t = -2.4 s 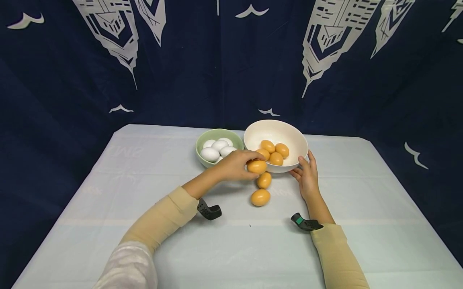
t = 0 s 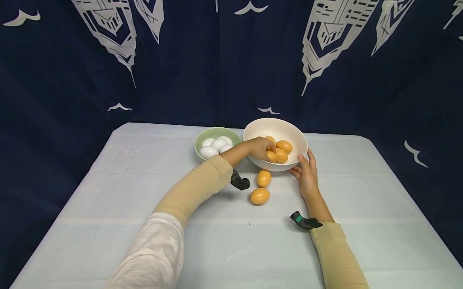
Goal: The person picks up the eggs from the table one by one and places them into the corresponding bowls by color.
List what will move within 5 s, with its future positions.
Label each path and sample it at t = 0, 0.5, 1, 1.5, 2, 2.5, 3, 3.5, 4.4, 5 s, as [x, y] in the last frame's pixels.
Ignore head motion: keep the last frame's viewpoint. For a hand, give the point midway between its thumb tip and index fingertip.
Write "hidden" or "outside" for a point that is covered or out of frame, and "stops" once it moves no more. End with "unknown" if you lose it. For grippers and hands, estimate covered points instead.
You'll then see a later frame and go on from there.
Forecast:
left hand: [278, 157] [275, 159] [276, 157] [278, 154] [281, 151] [277, 156] [276, 164] [273, 180] [270, 196] [270, 202]

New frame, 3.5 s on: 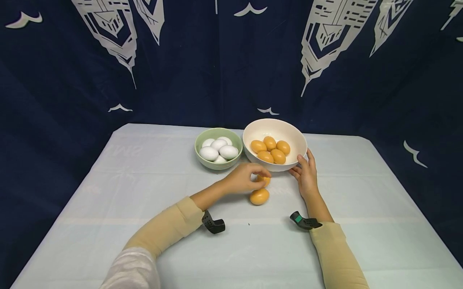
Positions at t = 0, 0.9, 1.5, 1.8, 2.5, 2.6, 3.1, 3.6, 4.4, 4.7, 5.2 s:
brown egg: [260, 197] [261, 199] [261, 202] [261, 203] [262, 203] [262, 203] [261, 197] [261, 185] [262, 167] [263, 162] [266, 156]
left hand: [273, 180] [269, 196] [270, 202] [269, 202] [269, 203] [269, 203] [269, 197] [269, 185] [270, 168] [271, 162] [275, 155]

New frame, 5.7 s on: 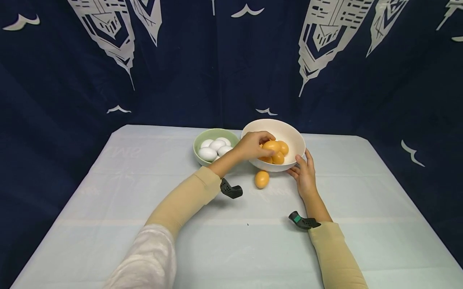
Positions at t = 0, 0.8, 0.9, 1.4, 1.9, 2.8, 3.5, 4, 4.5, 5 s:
left hand: [280, 146] [279, 144] [278, 144] [278, 149] [278, 152] [278, 144] [276, 148] [274, 154] [264, 162] [264, 173]

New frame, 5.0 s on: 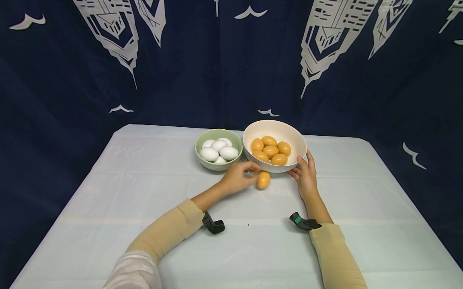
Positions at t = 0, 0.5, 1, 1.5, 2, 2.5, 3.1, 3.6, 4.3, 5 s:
brown egg: [263, 180] [263, 180] [264, 180] [266, 179] [267, 180] [268, 183] [271, 178] [274, 164] [274, 153] [272, 155]
left hand: [265, 174] [267, 179] [271, 181] [270, 180] [273, 180] [274, 183] [277, 178] [278, 165] [279, 153] [278, 156]

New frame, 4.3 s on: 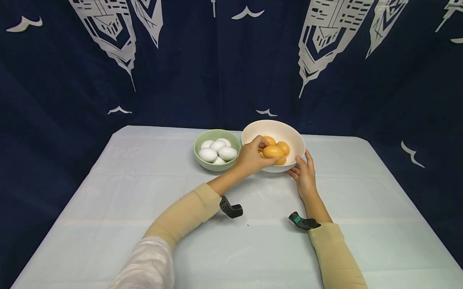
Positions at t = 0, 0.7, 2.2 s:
left hand: [278, 153] [277, 156] [274, 162]

